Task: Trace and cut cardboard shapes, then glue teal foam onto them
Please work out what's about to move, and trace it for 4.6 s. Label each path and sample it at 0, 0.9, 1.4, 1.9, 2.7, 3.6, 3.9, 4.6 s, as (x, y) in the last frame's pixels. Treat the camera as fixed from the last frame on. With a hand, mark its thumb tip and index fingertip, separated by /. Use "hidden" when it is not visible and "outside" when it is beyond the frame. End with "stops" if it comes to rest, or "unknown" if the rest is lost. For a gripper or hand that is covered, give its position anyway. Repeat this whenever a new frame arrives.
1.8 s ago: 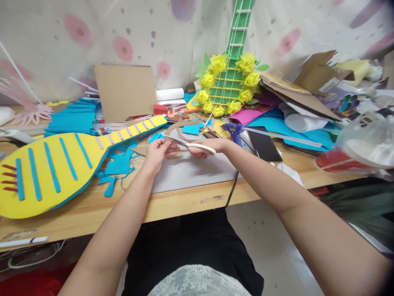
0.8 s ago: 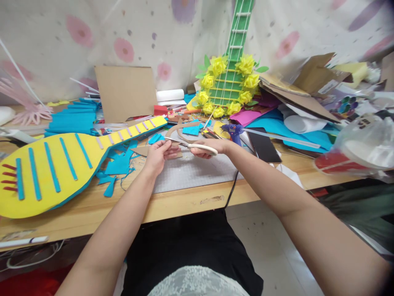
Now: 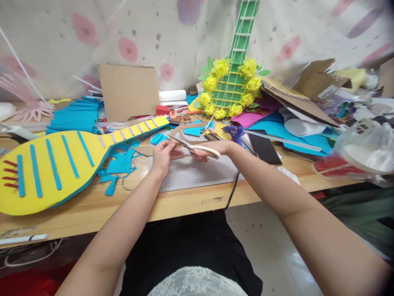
white-handled scissors: (193, 147) (189, 147) (189, 147) (185, 147) (182, 145) (183, 146) (185, 146) (189, 146)
curved brown cardboard strip: (177, 129) (174, 130) (174, 129) (171, 128) (169, 125) (169, 124) (171, 125) (175, 130)
left hand: (177, 140)/(173, 146) (173, 138)/(170, 144) (173, 138)/(170, 145) (170, 138)/(168, 143) (165, 136)/(164, 142) (167, 138)/(167, 143) (169, 137)/(171, 143) (175, 140)/(173, 147)
right hand: (193, 154)/(199, 159) (187, 155)/(195, 156) (186, 154)/(194, 157) (181, 153)/(190, 156) (179, 151)/(188, 155) (178, 151)/(187, 158) (182, 150)/(189, 159) (189, 152)/(196, 159)

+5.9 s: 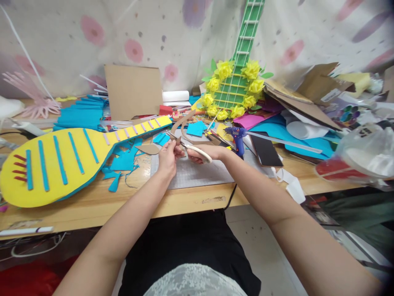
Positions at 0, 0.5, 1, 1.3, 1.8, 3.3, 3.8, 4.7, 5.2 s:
white-handled scissors: (188, 146) (188, 146) (190, 145) (188, 144) (194, 142) (201, 144) stops
curved brown cardboard strip: (175, 127) (172, 126) (171, 125) (169, 126) (157, 126) (173, 134) (179, 145) (165, 135) (175, 130)
left hand: (176, 139)/(176, 145) (177, 138)/(180, 146) (173, 134)/(174, 144) (172, 134)/(173, 142) (162, 136)/(161, 139) (175, 141)/(173, 144) (180, 147)/(175, 150) (172, 138)/(170, 139) (178, 144)/(172, 139)
right hand: (185, 151)/(193, 158) (186, 151)/(193, 158) (185, 147)/(190, 157) (183, 148)/(191, 156) (188, 151)/(197, 145) (178, 148)/(181, 144) (183, 136)/(187, 136) (184, 141)/(184, 138) (183, 143)/(188, 138)

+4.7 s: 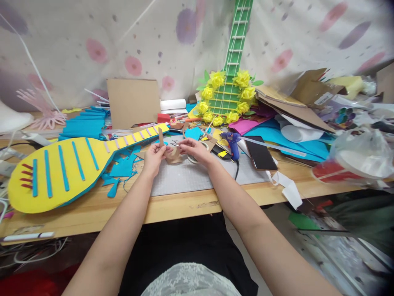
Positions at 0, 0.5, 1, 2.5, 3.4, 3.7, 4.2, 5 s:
white-handled scissors: (190, 153) (190, 153) (190, 153) (192, 147) (183, 150) stops
curved brown cardboard strip: (162, 141) (172, 137) (174, 140) (172, 165) (178, 161) stops
right hand: (179, 147)/(180, 145) (180, 149)/(184, 144) (175, 159)/(175, 155) (198, 155)/(198, 152) (181, 159)/(188, 153) (180, 158)/(188, 153) (183, 153)/(189, 152) (184, 158)/(190, 154)

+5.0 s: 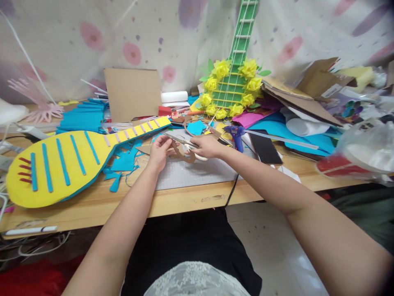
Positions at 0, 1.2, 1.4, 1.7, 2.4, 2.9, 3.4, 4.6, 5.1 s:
white-handled scissors: (188, 145) (194, 140) (194, 140) (193, 139) (195, 139) (203, 140) (200, 145) (194, 146) (195, 147)
curved brown cardboard strip: (182, 156) (177, 158) (175, 159) (177, 160) (166, 128) (164, 128) (169, 127) (171, 130) (173, 130)
right hand: (186, 152)/(192, 148) (198, 143)/(200, 140) (198, 141)/(199, 139) (185, 149)/(185, 144) (199, 146)/(203, 139) (207, 150)/(209, 142) (200, 155)/(199, 152) (190, 155)/(202, 153) (193, 157)/(203, 154)

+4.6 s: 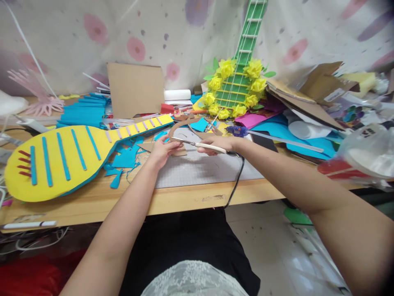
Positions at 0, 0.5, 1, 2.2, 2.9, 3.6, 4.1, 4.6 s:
curved brown cardboard strip: (174, 127) (176, 128) (177, 128) (182, 130) (183, 129) (182, 129) (181, 128) (180, 127)
left hand: (182, 143)/(175, 136) (181, 143)/(175, 136) (181, 144)/(177, 138) (184, 147)/(181, 142) stops

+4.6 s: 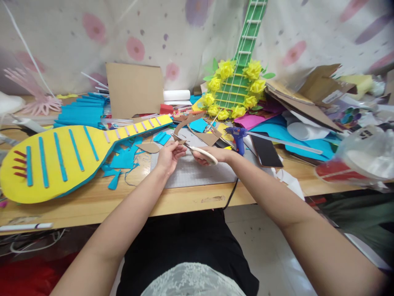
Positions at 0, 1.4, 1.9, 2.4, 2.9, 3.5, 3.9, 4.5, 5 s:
curved brown cardboard strip: (179, 127) (175, 126) (164, 124) (172, 126) (170, 129) (170, 128) (173, 128) (174, 127) (178, 131)
left hand: (178, 142)/(178, 144) (179, 137)/(177, 143) (171, 135)/(170, 140) (177, 136)/(175, 139) (178, 137)/(175, 143) (181, 140)/(176, 144) (182, 141)/(177, 144) (175, 136)/(175, 139) (179, 141)/(181, 136)
right hand: (193, 155)/(199, 157) (193, 152)/(201, 156) (196, 146)/(198, 139) (179, 140)/(184, 136) (178, 142)/(183, 141) (181, 140)/(186, 138) (182, 140)/(185, 137) (182, 142)/(185, 140) (188, 134)/(191, 130)

